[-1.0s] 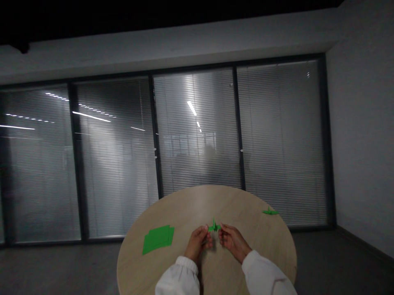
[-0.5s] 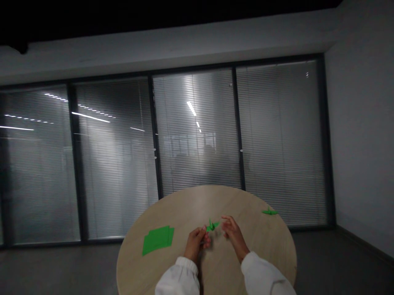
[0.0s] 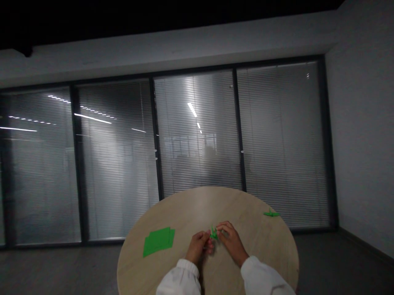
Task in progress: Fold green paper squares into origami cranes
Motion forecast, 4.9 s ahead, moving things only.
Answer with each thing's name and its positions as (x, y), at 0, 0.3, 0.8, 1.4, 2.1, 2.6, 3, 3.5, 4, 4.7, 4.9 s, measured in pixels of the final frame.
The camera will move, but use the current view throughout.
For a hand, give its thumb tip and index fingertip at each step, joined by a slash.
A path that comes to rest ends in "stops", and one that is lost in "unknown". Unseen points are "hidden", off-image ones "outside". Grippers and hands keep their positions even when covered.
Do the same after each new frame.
green origami crane: (214, 234) (214, 238) (214, 241) (213, 245) (212, 247) (213, 247) (212, 245) (211, 243) stops
left hand: (211, 229)/(210, 239) (211, 230)/(211, 231) (215, 235)/(212, 237) (216, 238)/(212, 243) (214, 241)/(210, 247) (215, 241)/(212, 247) (215, 240)/(211, 245) (215, 238)/(212, 243) (214, 236)/(211, 239) (213, 233)/(211, 240) (213, 233)/(212, 240)
right hand: (217, 231)/(216, 232) (216, 233)/(215, 235) (216, 236)/(212, 230) (216, 236)/(213, 239) (216, 240)/(214, 243) (217, 240)/(215, 243) (216, 238)/(214, 243) (215, 236)/(212, 239) (216, 232)/(213, 235) stops

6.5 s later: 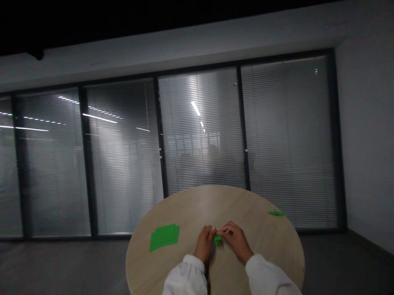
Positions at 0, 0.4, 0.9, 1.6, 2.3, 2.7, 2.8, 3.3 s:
green origami crane: (218, 238) (219, 231) (219, 235) (219, 230) (219, 230) (218, 226) (217, 227) (214, 229)
left hand: (216, 228)/(215, 235) (221, 235)/(214, 228) (220, 241)/(215, 224) (217, 231)/(214, 223) (214, 229)/(211, 225) (211, 227)/(209, 225) (211, 227)/(209, 225) (205, 228)/(204, 225)
right hand: (219, 230)/(219, 235) (221, 229)/(222, 235) (220, 231)/(221, 231) (223, 229)/(221, 230) (225, 228)/(223, 229) (225, 225)/(225, 228) (226, 225)/(225, 228) (223, 228)/(225, 234)

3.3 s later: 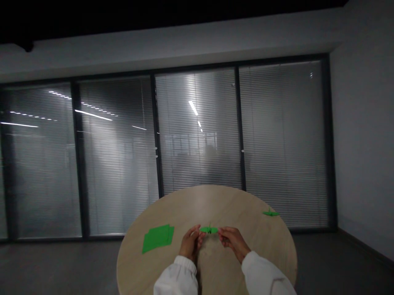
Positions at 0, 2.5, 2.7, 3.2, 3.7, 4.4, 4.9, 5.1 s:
green origami crane: (209, 230) (269, 214) stops
left hand: (200, 229)/(199, 227) (200, 232)/(201, 229) (198, 231)/(200, 229) (213, 246)/(208, 236) unknown
right hand: (218, 229)/(220, 236) (273, 201)/(270, 203) (243, 211)/(240, 214) (215, 245)/(215, 233) stops

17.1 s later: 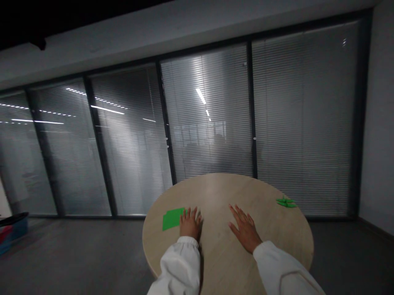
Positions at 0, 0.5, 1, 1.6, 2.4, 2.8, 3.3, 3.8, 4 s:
green paper sheet: (174, 218) (176, 216) (191, 218) (215, 220) (223, 226) (224, 227) (224, 227) (226, 225) (227, 221)
left hand: (199, 216)/(196, 209) (183, 220)/(182, 220) unknown
right hand: (231, 222)/(231, 207) (233, 222)/(231, 206) (235, 221)/(225, 210) (224, 229)/(222, 228) (226, 217)/(229, 221) (227, 217)/(229, 219) (226, 218)/(224, 221) (228, 214)/(227, 217) (231, 211)/(230, 214)

